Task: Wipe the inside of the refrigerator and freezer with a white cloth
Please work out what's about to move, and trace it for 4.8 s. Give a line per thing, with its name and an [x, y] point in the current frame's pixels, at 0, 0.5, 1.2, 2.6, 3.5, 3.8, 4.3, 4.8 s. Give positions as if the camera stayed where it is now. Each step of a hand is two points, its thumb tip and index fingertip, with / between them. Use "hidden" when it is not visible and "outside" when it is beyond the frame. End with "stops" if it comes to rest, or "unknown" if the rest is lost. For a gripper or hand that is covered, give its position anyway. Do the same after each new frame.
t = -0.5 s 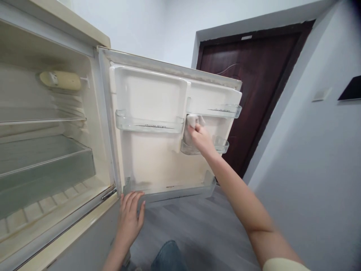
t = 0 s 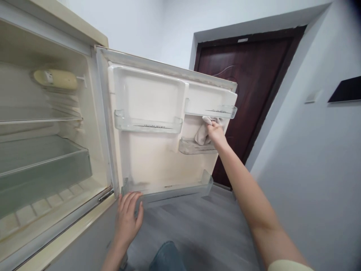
white cloth: [205, 131] [189, 131] [254, 118] [192, 142] [257, 146] [227, 139] [187, 144] [224, 148]
right hand: [206, 123]/[201, 121] [190, 128]/[185, 127] [237, 138]/[236, 124] [200, 138]/[197, 145] [261, 151]/[263, 143] [219, 148]/[226, 139] [171, 159]/[169, 146] [218, 149]/[224, 145]

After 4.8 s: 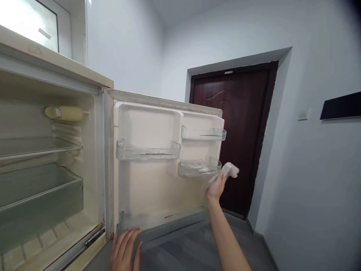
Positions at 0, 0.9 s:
white cloth: [227, 172] [196, 175]
right hand: [221, 174]/[226, 168] [200, 178]/[207, 170]

